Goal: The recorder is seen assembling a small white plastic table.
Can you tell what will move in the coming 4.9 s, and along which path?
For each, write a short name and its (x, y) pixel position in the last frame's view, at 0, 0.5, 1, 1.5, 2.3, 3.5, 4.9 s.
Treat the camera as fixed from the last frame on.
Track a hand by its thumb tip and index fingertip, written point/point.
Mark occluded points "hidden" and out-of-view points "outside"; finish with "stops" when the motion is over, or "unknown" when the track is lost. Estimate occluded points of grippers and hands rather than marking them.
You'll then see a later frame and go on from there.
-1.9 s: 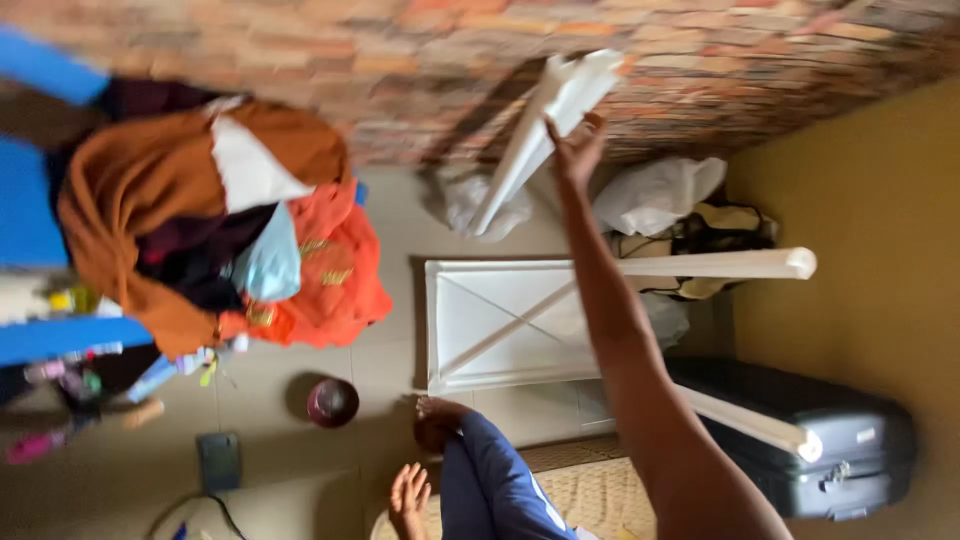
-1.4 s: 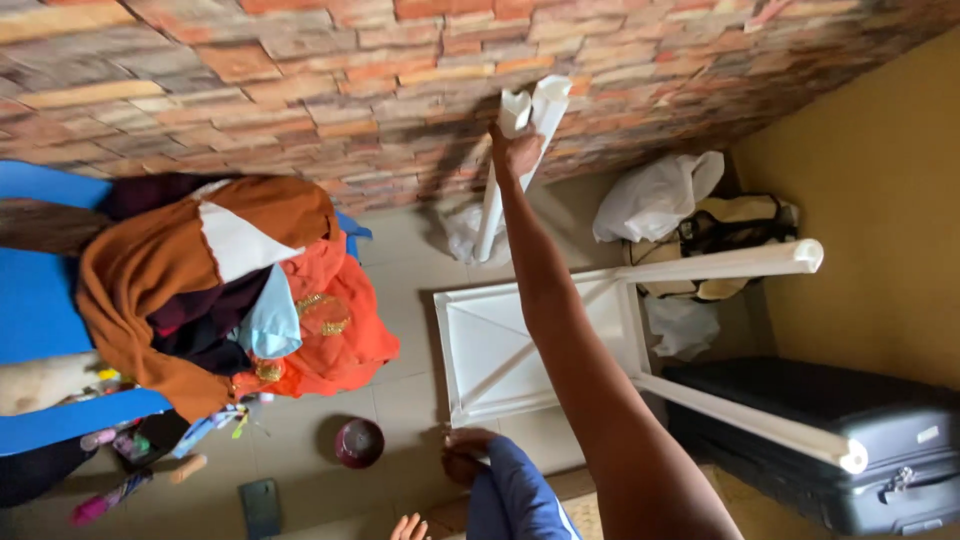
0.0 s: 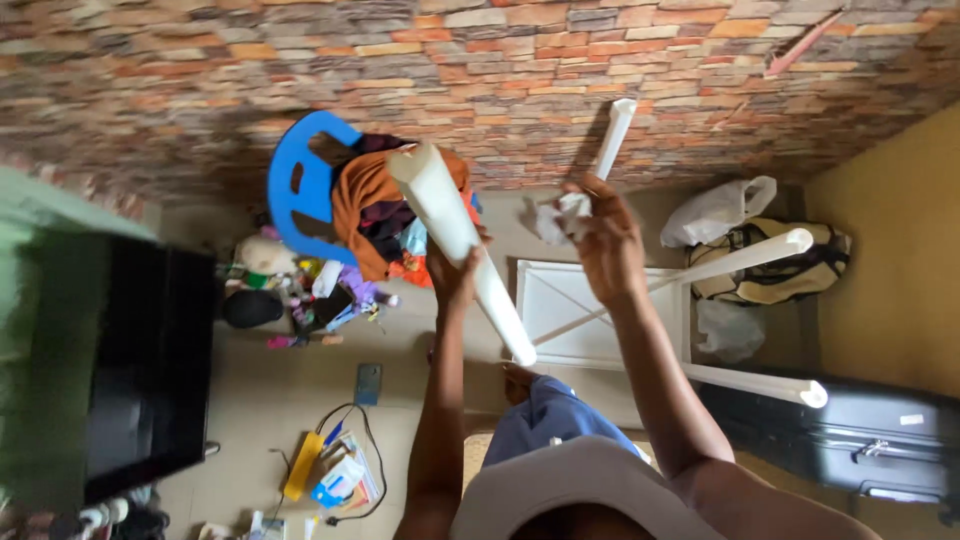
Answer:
white plastic table leg: (468, 252) (473, 280) (554, 265) (573, 259) (556, 263) (594, 273) (667, 239)
small white wipe: (571, 210) (623, 260) (615, 296) (613, 270) (620, 291) (689, 232) (728, 140)
left hand: (478, 251)/(458, 222) (456, 303)/(452, 237) (563, 286)/(535, 226) (558, 278)/(563, 218) (540, 251)/(551, 215) (600, 267)/(576, 209) (681, 244)/(661, 213)
right hand: (583, 223)/(577, 182) (641, 257)/(633, 241) (604, 293)/(620, 274) (611, 286)/(626, 259) (618, 296)/(627, 277) (755, 216)/(761, 207) (674, 195)/(692, 137)

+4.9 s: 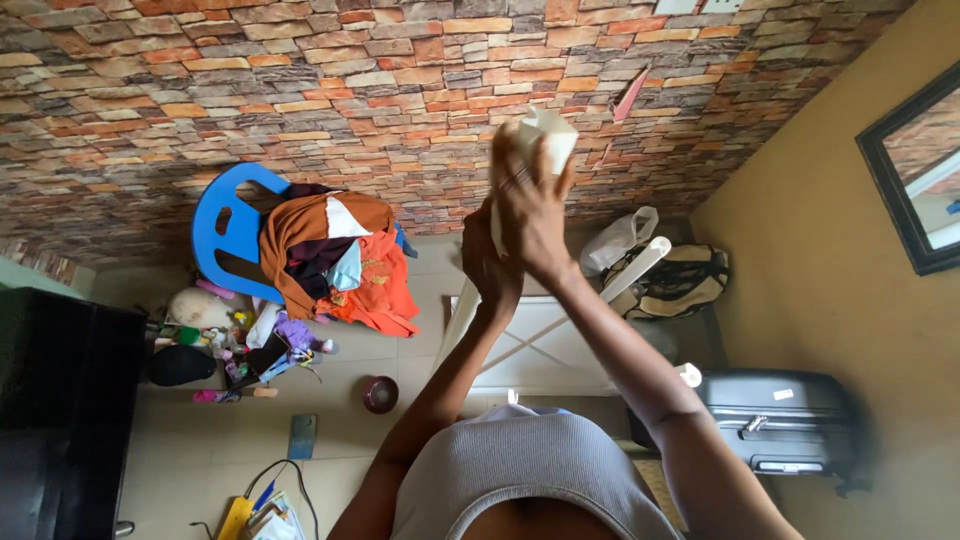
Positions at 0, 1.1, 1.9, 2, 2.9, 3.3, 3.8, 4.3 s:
white plastic table leg: (507, 225) (502, 214) (458, 246) (472, 258) (442, 265) (373, 273) (397, 259) (392, 256)
small white wipe: (521, 143) hidden (475, 235) (478, 229) (463, 278) (515, 314) (434, 255) (458, 274)
left hand: (516, 227)/(495, 204) (507, 219)/(484, 187) (484, 268)/(459, 201) (490, 277)/(465, 209) (446, 251)/(434, 189) (396, 288)/(380, 232) (383, 275)/(376, 190) (396, 269)/(368, 196)
right hand: (497, 187)/(492, 141) (486, 224)/(535, 163) (473, 229)/(468, 218) (486, 211)/(489, 190) (467, 280)/(463, 252) (532, 317)/(500, 288) (448, 313)/(434, 278) (470, 309)/(466, 297)

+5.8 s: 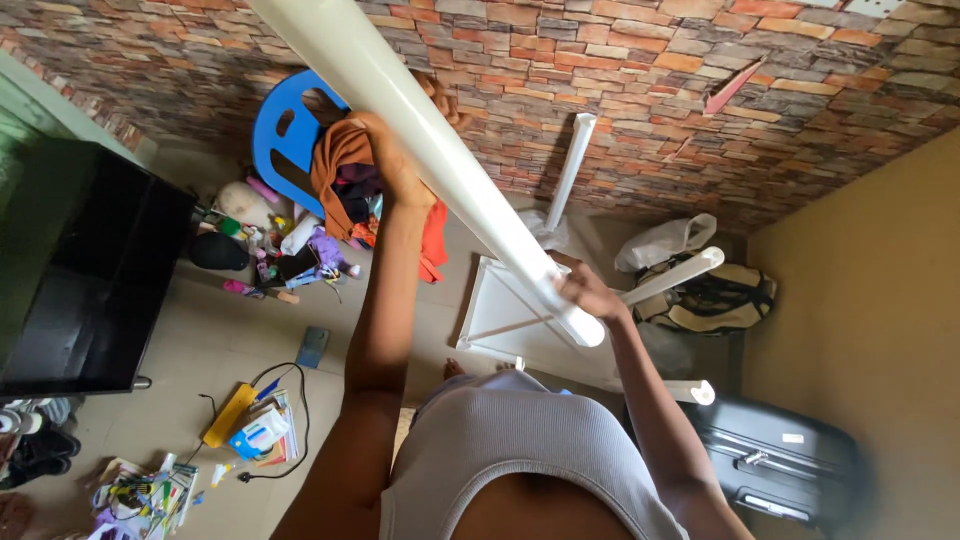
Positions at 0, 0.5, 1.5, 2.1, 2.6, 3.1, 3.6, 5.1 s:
white plastic table leg: (438, 158) (462, 164) (459, 180) (436, 183) (405, 183) (392, 166) (378, 184) (416, 180)
small white wipe: (554, 282) (609, 128) (493, 188) (493, 230) (536, 283) (553, 292) (565, 302) (611, 242)
left hand: (353, 125)/(433, 99) (430, 154)/(442, 125) (414, 163)/(429, 135) (370, 165)/(413, 122) (332, 167)/(376, 128) (300, 127)/(338, 90) (232, 118)/(282, 81) (327, 143)/(367, 77)
right hand: (547, 287)/(543, 261) (639, 145)/(609, 144) (484, 221)/(488, 198) (490, 243)/(495, 219) (542, 278)/(533, 265) (553, 291)/(547, 275) (578, 313)/(569, 306) (612, 247)/(613, 229)

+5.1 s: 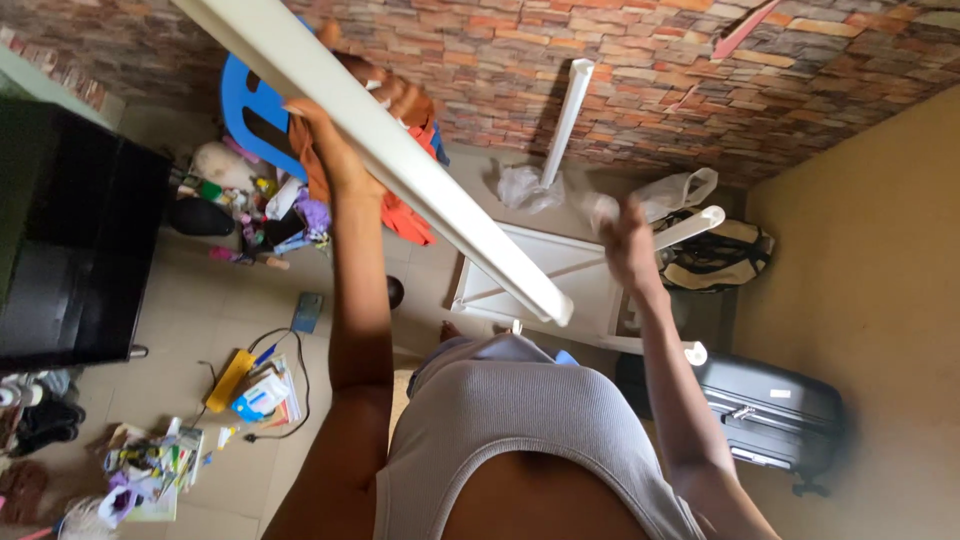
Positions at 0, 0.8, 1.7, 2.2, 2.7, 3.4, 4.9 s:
white plastic table leg: (390, 150) (414, 129) (403, 106) (305, 145) (329, 195) (316, 217) (416, 252)
small white wipe: (603, 213) hidden (415, 129) (531, 243) (578, 224) (572, 248) (590, 250)
left hand: (285, 110)/(328, 31) (389, 72)/(376, 68) (403, 151)/(404, 137) (276, 153)/(318, 115) (286, 205)/(335, 173) (249, 222)/(298, 202) (326, 239)/(346, 227)
right hand: (604, 218)/(605, 198) (505, 219)/(506, 179) (426, 175)/(429, 111) (553, 264)/(531, 244) (584, 234)/(583, 220) (572, 224)/(566, 235) (597, 256)/(596, 233)

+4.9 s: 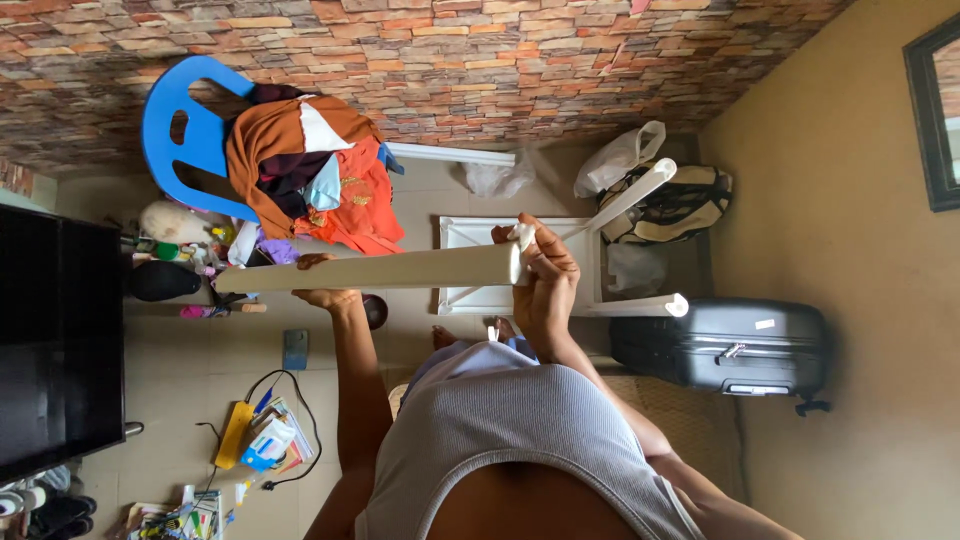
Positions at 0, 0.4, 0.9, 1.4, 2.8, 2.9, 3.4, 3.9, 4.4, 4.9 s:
white plastic table leg: (375, 272) (374, 259) (387, 256) (392, 263) (252, 252) (256, 249) (258, 244) (259, 242) stops
small white wipe: (522, 237) (501, 258) (523, 233) (526, 229) (609, 210) (600, 212) (615, 215) (589, 219) (600, 214) (462, 278)
left hand: (282, 281)/(298, 265) (301, 282)/(299, 272) (291, 287)/(302, 261) (308, 293)/(323, 271) (168, 270)/(202, 229) (169, 267)/(204, 221) (179, 256)/(225, 218) (179, 259)/(225, 219) (181, 249)/(232, 213) (200, 254)/(254, 209)
right hand: (530, 242)/(524, 219) (514, 255)/(506, 230) (536, 237)/(535, 195) (530, 228)/(522, 206) (616, 206)/(610, 194) (612, 215)/(599, 191) (620, 214)/(613, 187) (609, 219)/(611, 211) (602, 207)/(603, 198) (460, 289)/(452, 246)

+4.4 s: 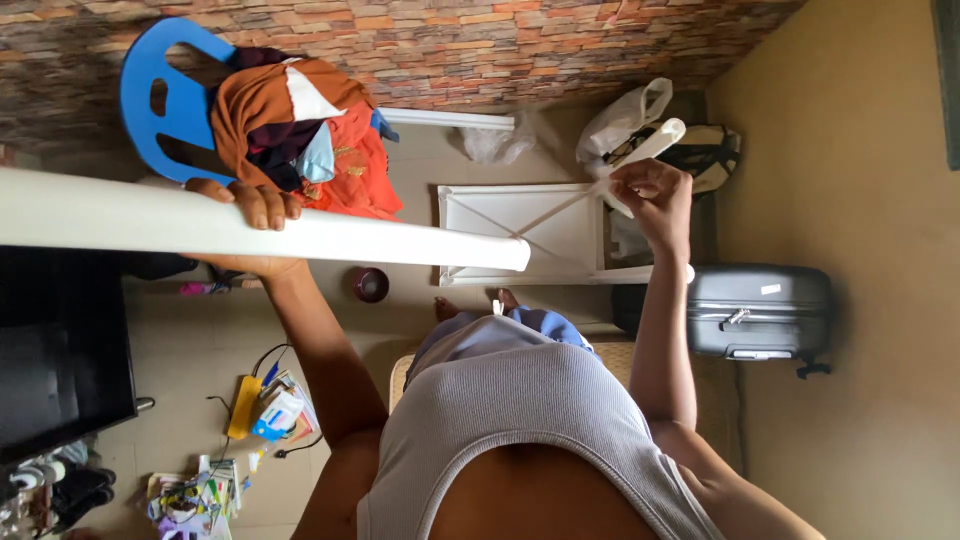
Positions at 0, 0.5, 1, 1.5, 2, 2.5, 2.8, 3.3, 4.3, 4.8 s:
white plastic table leg: (255, 228) (262, 225) (266, 233) (255, 238) (224, 251) (225, 243) (232, 248) (272, 231) (300, 222) (300, 217)
small white wipe: (612, 192) (470, 263) (510, 248) (492, 254) (450, 264) (494, 249) (539, 214) (498, 243) (516, 261) (516, 269)
left hand: (175, 239)/(226, 200) (196, 244)/(249, 195) (207, 245)/(249, 206) (202, 253)/(235, 213) (193, 271)/(219, 225) (180, 226)/(199, 218) (119, 218)/(155, 221) (168, 209)/(211, 201) (200, 189)/(241, 183) (219, 181)/(250, 179)
right hand: (615, 185)/(616, 175) (467, 275)/(459, 230) (518, 249)/(511, 238) (492, 249)/(486, 244) (454, 250)/(434, 232) (500, 242)/(493, 242) (547, 205)/(523, 217) (508, 256)/(498, 227) (520, 276)/(500, 253) (519, 280)/(511, 255)

